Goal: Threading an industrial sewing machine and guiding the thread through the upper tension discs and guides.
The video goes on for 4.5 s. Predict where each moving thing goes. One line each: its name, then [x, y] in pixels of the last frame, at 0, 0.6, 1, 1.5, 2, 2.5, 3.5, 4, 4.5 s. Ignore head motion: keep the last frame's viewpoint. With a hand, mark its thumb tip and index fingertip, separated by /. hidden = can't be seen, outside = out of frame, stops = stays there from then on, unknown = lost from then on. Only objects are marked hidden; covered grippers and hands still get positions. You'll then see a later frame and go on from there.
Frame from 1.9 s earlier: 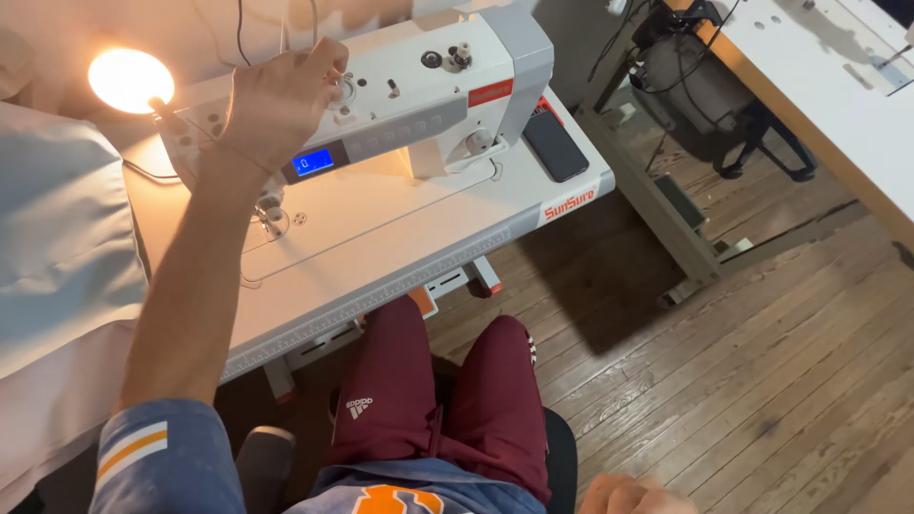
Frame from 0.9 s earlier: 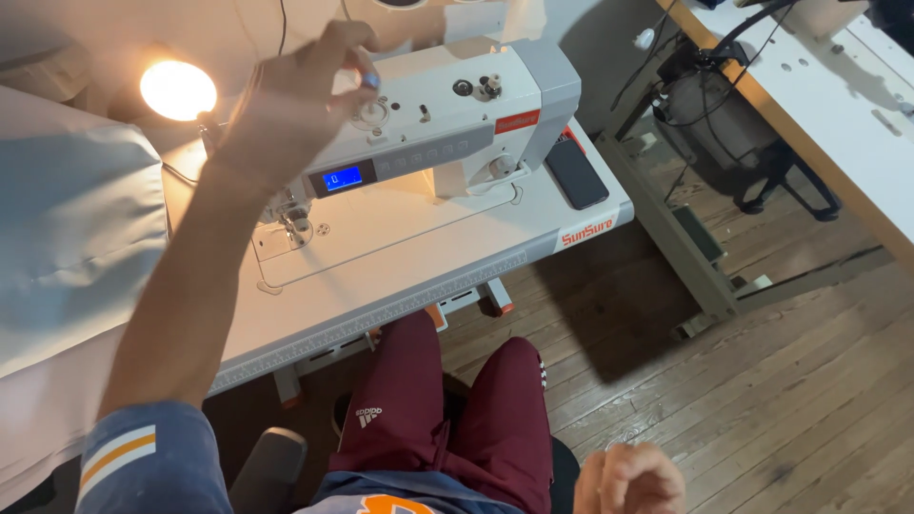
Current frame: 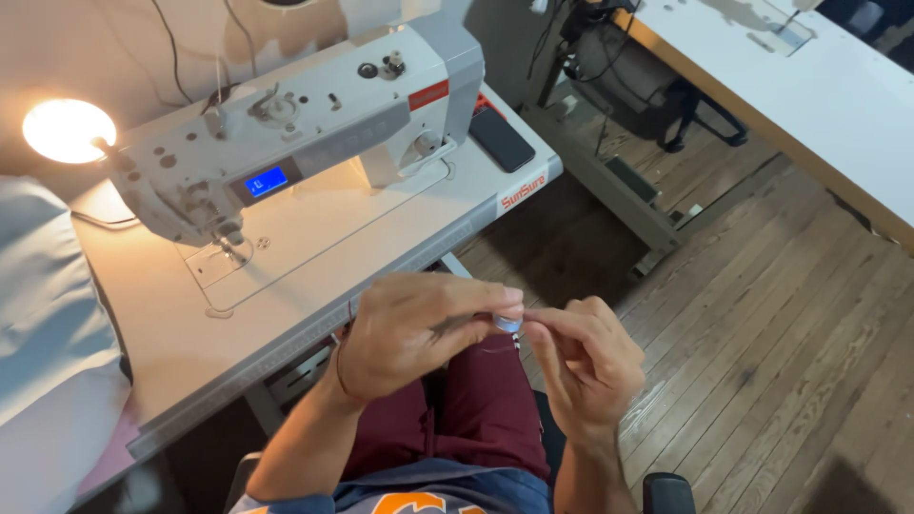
small bobbin of light blue thread: [508, 321] [560, 366] [559, 387] [532, 381] [533, 399] [528, 418] [527, 423] [533, 430] [523, 393]
left hand: [500, 332]/[510, 293] [553, 381]/[557, 370] [554, 410]/[559, 378] [515, 391]/[529, 365] [517, 406]/[530, 375] [520, 436]/[527, 403] [517, 439]/[519, 409] [523, 449]/[525, 419] [518, 411]/[512, 383]
right hand: [525, 320]/[538, 311] [561, 369]/[570, 341] [580, 388]/[554, 367] [541, 385]/[553, 374] [529, 417]/[549, 405] [534, 420]/[539, 409] [530, 454]/[545, 445] [549, 405]/[558, 402] [517, 430]/[523, 422]

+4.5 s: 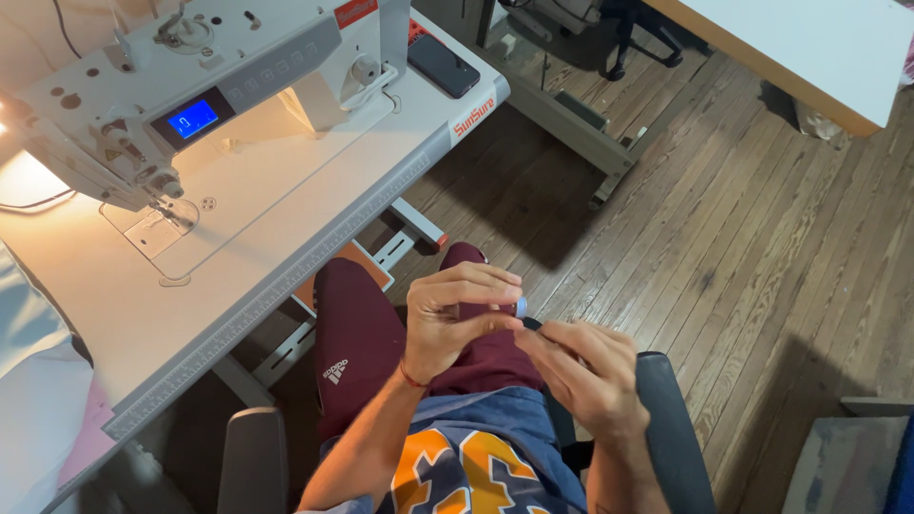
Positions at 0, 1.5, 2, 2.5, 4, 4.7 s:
small bobbin of light blue thread: [521, 307] [524, 345] [521, 322] [518, 321] [472, 321] [444, 317]
left hand: [517, 326]/[509, 298] [519, 366]/[519, 338] [521, 339]/[530, 306] [513, 340]/[516, 315] [476, 334]/[476, 311] [427, 324]/[434, 311]
right hand: [519, 344]/[524, 334] [533, 335]/[539, 329] [517, 340]/[527, 333] [521, 341]/[550, 279] [480, 321]/[479, 278] [459, 327]/[462, 296]

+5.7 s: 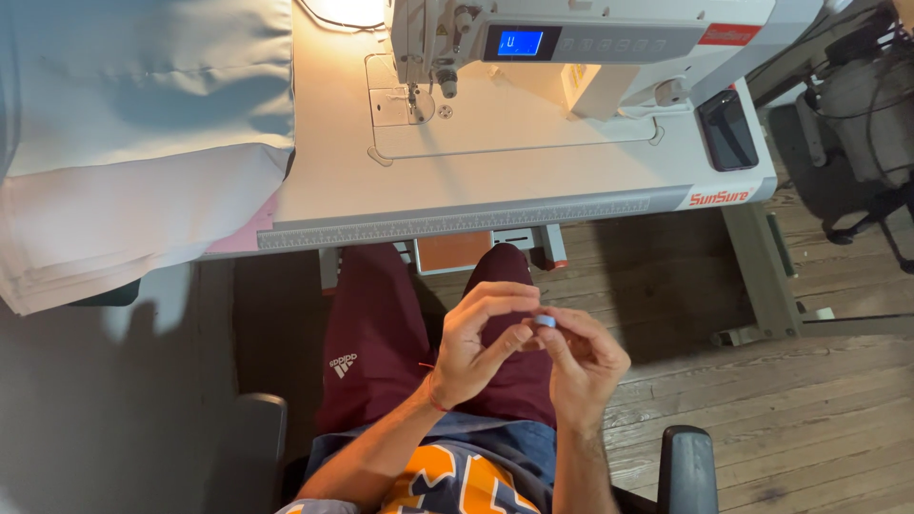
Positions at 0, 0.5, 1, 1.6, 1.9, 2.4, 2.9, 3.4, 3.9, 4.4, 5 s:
small bobbin of light blue thread: [544, 321] [587, 273] [585, 158] [585, 148] stops
white sewing thread: hidden hidden outside outside outside [482, 105] [472, 126] [488, 138] [502, 140] [481, 133] [492, 104]
left hand: [529, 324]/[530, 306] [488, 258]/[496, 243] [507, 119]/[517, 118] [492, 131]/[487, 115] [497, 128]/[487, 107] [432, 119]/[423, 106] [467, 162]/[461, 140] [457, 144]/[443, 132] [458, 146]/[444, 135] [472, 149]/[476, 127] [482, 116]/[479, 90]
right hand: [545, 330]/[554, 313] [585, 281]/[592, 264] [573, 164]/[590, 156] [550, 145]/[572, 124] [489, 118]/[499, 90] [524, 134]/[525, 117] [470, 197]/[477, 150] [512, 168]/[522, 159] [541, 162]/[546, 159] [518, 175]/[529, 94] [498, 143]/[504, 127]

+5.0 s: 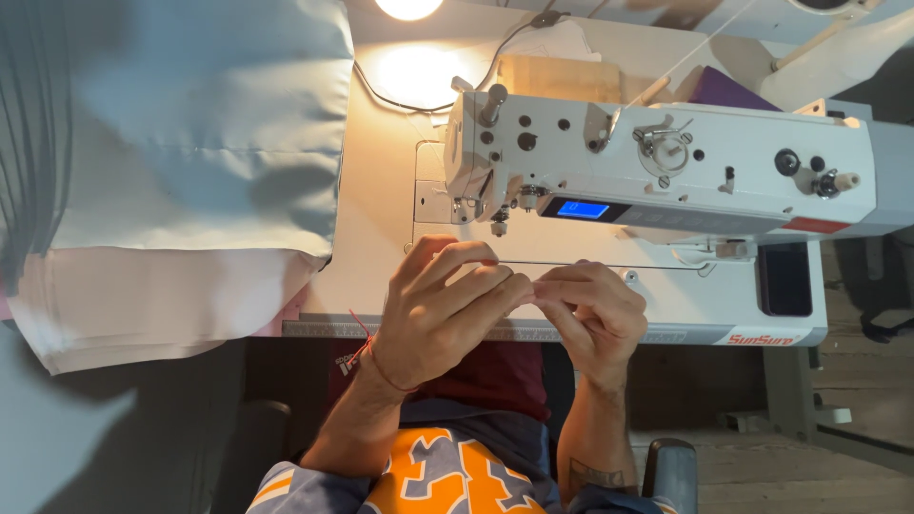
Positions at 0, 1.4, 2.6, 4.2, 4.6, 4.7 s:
white sewing thread: [533, 293] [567, 201] [541, 228] hidden [617, 366] [623, 355]
left hand: [519, 301]/[520, 280] [543, 234]/[525, 212] [535, 233]/[527, 233] [556, 288]/[540, 280] [580, 360]/[575, 333] [578, 351]/[587, 315]
right hand: [534, 297]/[542, 286] [570, 206]/[576, 204] [530, 230]/[540, 215] unknown

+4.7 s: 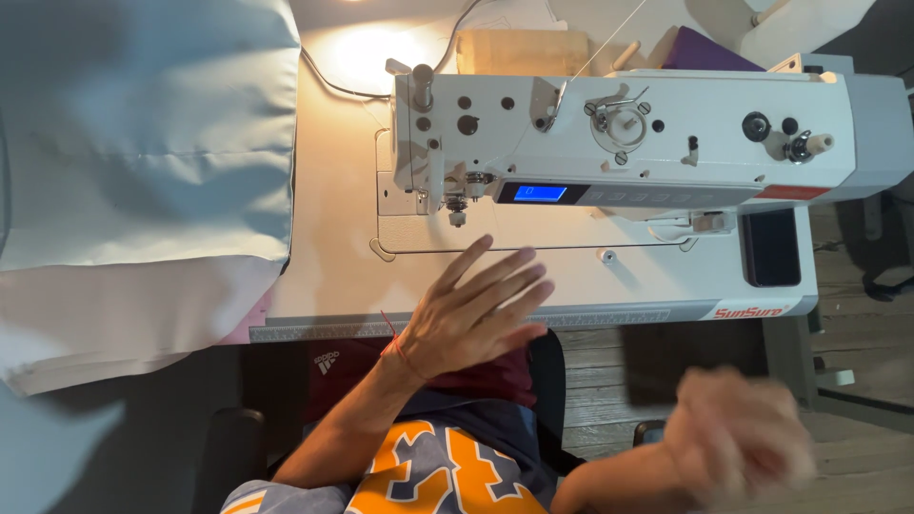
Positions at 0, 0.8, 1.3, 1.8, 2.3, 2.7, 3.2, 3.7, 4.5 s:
white sewing thread: [586, 328] [512, 173] [519, 180] [517, 180] [507, 167] [512, 163] [500, 160] [498, 165] [496, 174]
left hand: [543, 328]/[548, 289] [499, 297]/[483, 270] [500, 293]/[485, 269] [504, 285]/[485, 263] [473, 166]/[481, 152] [486, 155]/[479, 150] [473, 148]/[477, 125] [453, 145]/[490, 105] [449, 194]/[473, 156]
right hand: [699, 416]/[706, 415] [504, 184]/[515, 177] [511, 189]/[526, 183] [511, 182]/[521, 179] [498, 177]/[511, 180] [501, 177]/[509, 185] [488, 175]/[503, 166] [496, 180]/[505, 177] [494, 183]/[506, 178]

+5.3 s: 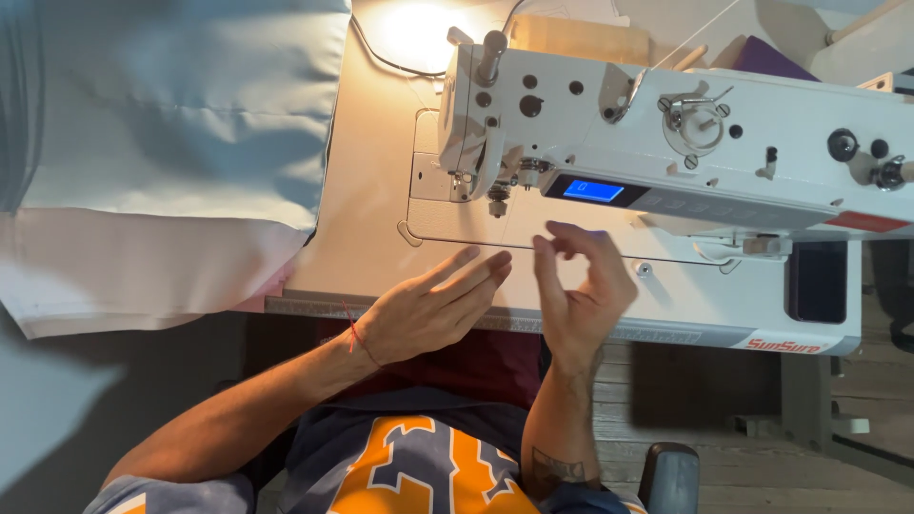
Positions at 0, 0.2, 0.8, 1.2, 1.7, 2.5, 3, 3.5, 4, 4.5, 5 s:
white sewing thread: [540, 228] [500, 229] [514, 249] [491, 274] [518, 304] [508, 267] [505, 320] [519, 310] [526, 311] [511, 331] [518, 297]
left hand: [475, 298]/[499, 264] [467, 323]/[489, 292] [465, 372]/[475, 359] [466, 298]/[464, 270] [496, 253]/[521, 269] [501, 300]/[489, 282] [451, 279]/[434, 264] [520, 362]/[521, 298] [495, 323]/[493, 315] [513, 331]/[504, 321] [485, 305]/[480, 293]
right hand: [541, 236]/[558, 223] [500, 238]/[517, 221] [520, 254]/[524, 244] [501, 289]/[501, 280] [514, 319]/[517, 309] [515, 266]/[518, 256] [534, 331]/[536, 309] [514, 331]/[513, 319] [539, 323]/[549, 322] [512, 345]/[516, 316] [525, 319]/[535, 311]

